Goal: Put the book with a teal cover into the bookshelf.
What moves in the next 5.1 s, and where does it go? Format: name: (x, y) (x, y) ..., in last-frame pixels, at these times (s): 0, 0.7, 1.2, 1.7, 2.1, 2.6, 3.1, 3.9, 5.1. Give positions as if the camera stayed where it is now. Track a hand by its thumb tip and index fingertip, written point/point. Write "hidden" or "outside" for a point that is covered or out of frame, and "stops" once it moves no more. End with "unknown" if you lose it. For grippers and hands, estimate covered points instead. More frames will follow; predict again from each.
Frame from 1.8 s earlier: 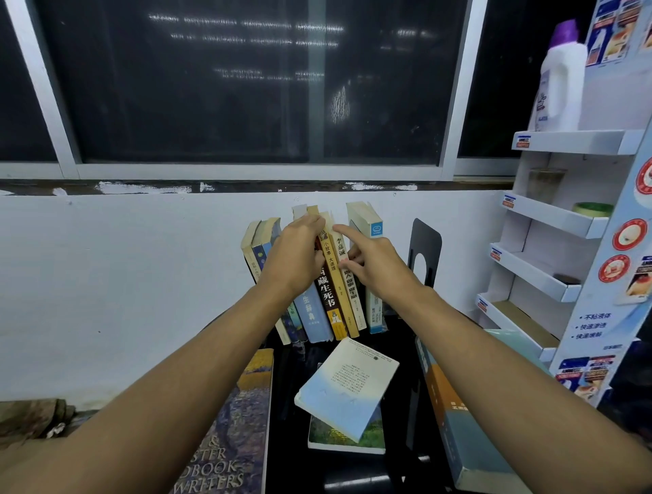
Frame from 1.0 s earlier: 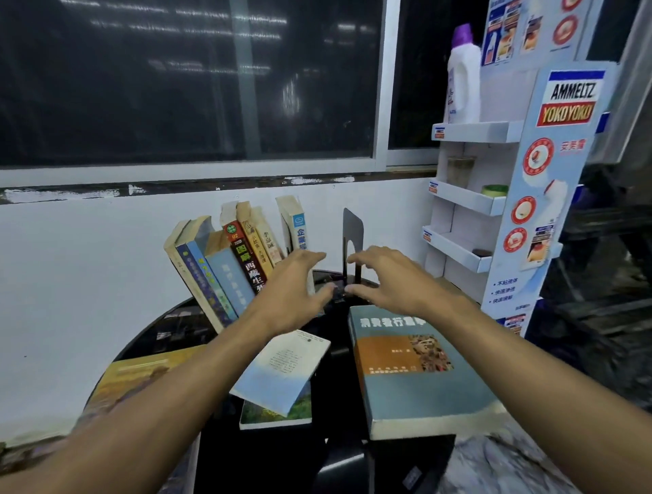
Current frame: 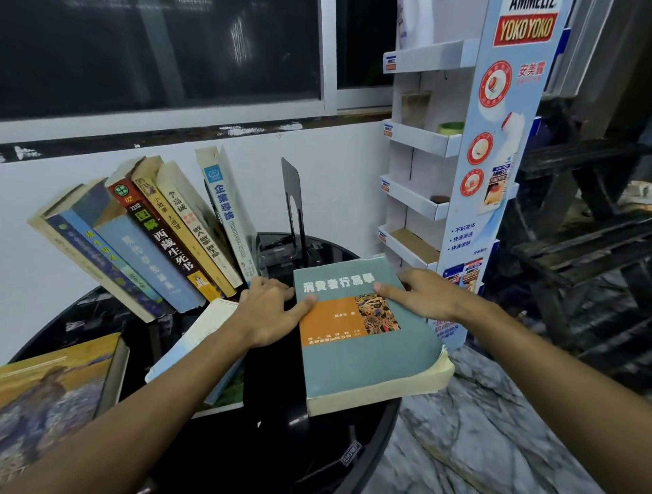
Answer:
thick teal book with orange band: (365, 331) (362, 307) (337, 270) (333, 273) (326, 276) (335, 289) (351, 294) (315, 263) (252, 212)
left hand: (313, 289)/(306, 294) (308, 277)/(309, 261) (283, 256)/(255, 194) (281, 288)/(266, 235) (297, 298)/(273, 245) (341, 331)/(311, 258) (352, 334)/(334, 262) (232, 208)/(219, 147) (215, 202)/(218, 164)
right hand: (375, 285)/(385, 303) (378, 259)/(381, 246) (369, 237)/(381, 201) (363, 242)/(388, 192) (295, 262)/(325, 226) (285, 253)/(342, 228) (331, 225)/(373, 215) (304, 186)/(343, 188) (236, 167)/(265, 158)

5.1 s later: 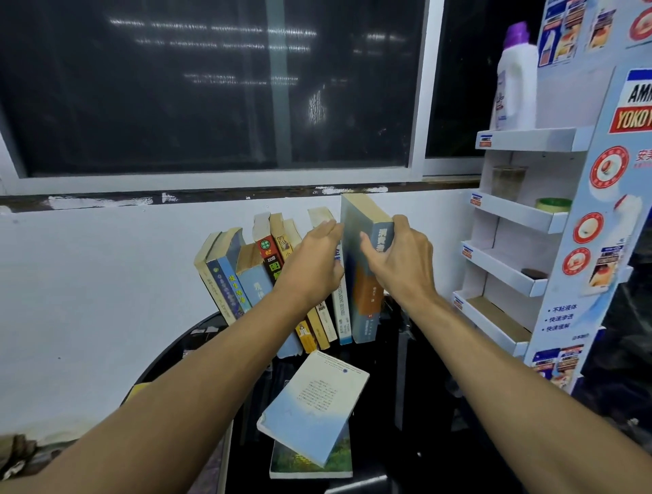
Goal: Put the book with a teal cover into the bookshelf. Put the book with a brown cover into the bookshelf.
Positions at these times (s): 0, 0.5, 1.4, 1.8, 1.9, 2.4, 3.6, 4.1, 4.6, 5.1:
thick teal book with orange band: (364, 273) (360, 276) (357, 279) stops
brown and yellow hardcover handbook: (209, 469) (209, 469) (209, 469) (209, 469) (209, 469) (209, 469) (157, 477) (157, 477) (145, 450) (133, 404)
left hand: (336, 261)/(342, 228) (336, 258)/(341, 223) (340, 258)/(346, 229) (344, 260)/(349, 240) (346, 261)/(348, 239) (335, 277)/(333, 235) (115, 463)/(123, 427) (124, 455)/(106, 481) (83, 445)/(87, 411) (57, 441)/(37, 364)
right hand: (362, 233)/(385, 227) (353, 237)/(375, 234) (354, 254)/(353, 215) (355, 255)/(354, 216) (355, 256)/(354, 216) (344, 283)/(351, 218) (185, 452)/(226, 420) (182, 448)/(222, 431) (165, 424)/(192, 363) (162, 405)/(200, 311)

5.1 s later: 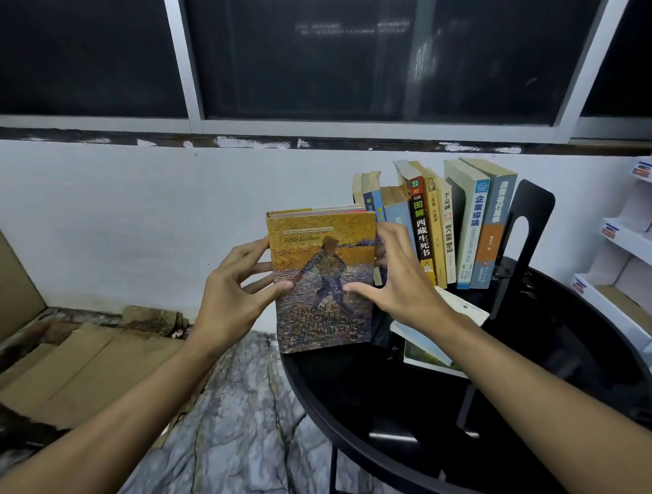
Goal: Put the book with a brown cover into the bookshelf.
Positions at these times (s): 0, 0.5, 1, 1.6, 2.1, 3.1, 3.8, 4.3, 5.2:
brown and yellow hardcover handbook: (324, 280) (325, 284) (324, 292) (367, 324) (373, 326) (631, 266) (644, 263) (604, 230) (541, 222)
left hand: (288, 287)/(272, 239) (290, 291)/(273, 243) (294, 310)/(283, 262) (364, 365)/(365, 314) (372, 361)/(363, 301) (497, 216)/(499, 158) (497, 208)/(505, 178) (490, 199)/(496, 186) (496, 197)/(502, 175)
right hand: (342, 286)/(367, 226) (344, 291)/(372, 247) (322, 301)/(356, 232) (345, 306)/(370, 241) (360, 280)/(387, 267) (610, 215)/(647, 216) (617, 228)/outside (578, 194)/(612, 194) (518, 199)/(542, 199)

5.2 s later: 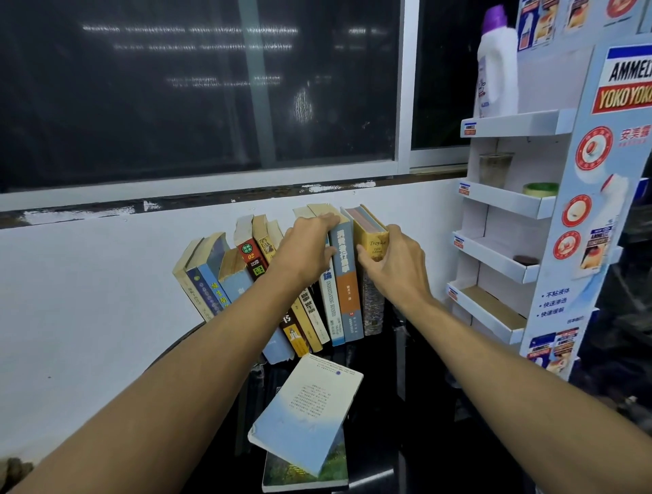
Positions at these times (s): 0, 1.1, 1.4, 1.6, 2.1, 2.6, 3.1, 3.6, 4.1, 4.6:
beige paperback book: (313, 314) (313, 314) (313, 314) (313, 314) (313, 314) (313, 314) (313, 314) (293, 282) (317, 296) (406, 324)
left hand: (336, 246)/(338, 222) (337, 245)/(336, 221) (336, 245)/(338, 219) (337, 248)/(339, 217) (286, 251)/(288, 218) (270, 264)/(261, 228) (262, 264)/(259, 229) (258, 263)/(260, 229) (265, 263)/(264, 226) (336, 243)/(332, 204)
right hand: (360, 244)/(381, 239) (363, 259)/(358, 225) (363, 259)/(357, 225) (365, 257)/(356, 227) (328, 246)/(322, 220) (285, 266)/(277, 239) (276, 289)/(283, 262) (294, 266)/(294, 250) (323, 250)/(332, 228) (414, 260)/(424, 232)

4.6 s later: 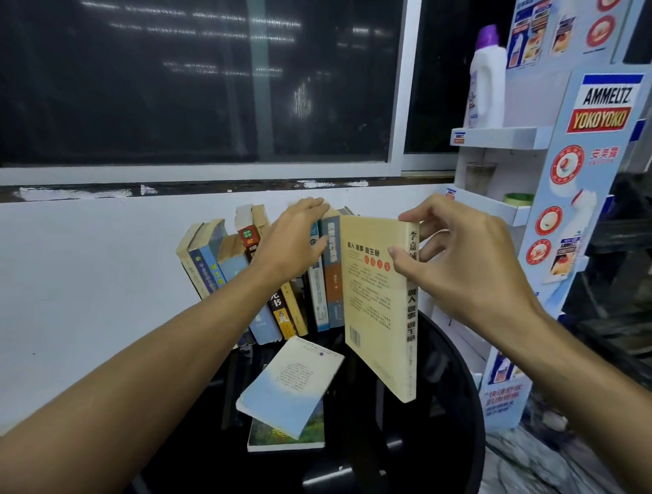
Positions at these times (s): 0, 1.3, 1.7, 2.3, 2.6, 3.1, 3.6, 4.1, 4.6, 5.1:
beige paperback book: (383, 304) (392, 253) (375, 241) (367, 260) (366, 266) (365, 270) stops
left hand: (327, 235)/(326, 199) (337, 241)/(348, 218) (333, 241)/(344, 219) (333, 242)/(344, 219) (332, 240)/(344, 217) (334, 240)/(346, 218) (336, 241)/(346, 217) (343, 248)/(348, 219) (304, 335)/(308, 299) (286, 384)/(276, 356)
right hand: (394, 250)/(403, 227) (391, 204)/(404, 188) (374, 199)/(384, 184) (367, 236)/(373, 223) (365, 242)/(370, 230) (368, 252)/(360, 223) (365, 251)/(356, 223) (363, 257)/(357, 222) (343, 341)/(349, 311) (322, 380)/(332, 359)

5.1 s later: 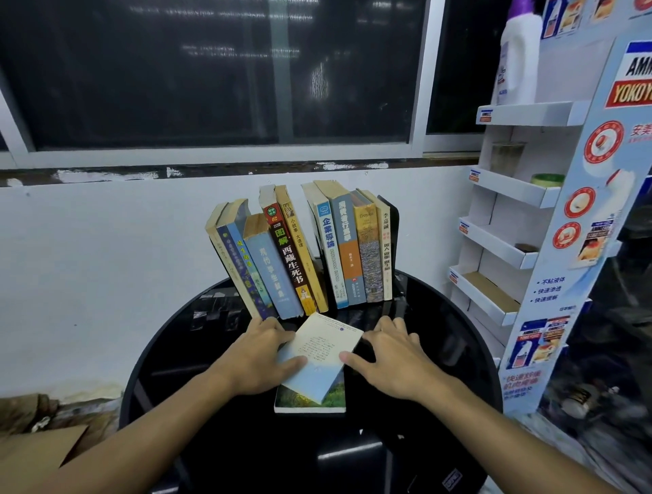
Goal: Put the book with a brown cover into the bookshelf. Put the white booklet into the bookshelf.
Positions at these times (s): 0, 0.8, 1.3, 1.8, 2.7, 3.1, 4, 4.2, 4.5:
white and light blue booklet: (318, 356) (316, 351) (316, 326) (328, 285) (312, 244) (311, 257) (316, 271) stops
left hand: (308, 355)/(298, 329) (308, 351)/(299, 326) (296, 315)/(288, 283) (294, 227)/(288, 187) (276, 227)/(283, 215) (278, 225)/(285, 203) (278, 224)/(285, 203) (278, 224)/(285, 198) (284, 227)/(284, 194)
right hand: (342, 352)/(352, 334) (336, 321)/(348, 317) (333, 290)/(343, 280) (330, 248)/(341, 236) (308, 208)/(316, 202) (311, 248)/(312, 230) (324, 284)/(314, 247) (321, 283)/(311, 247) (318, 286)/(310, 245)

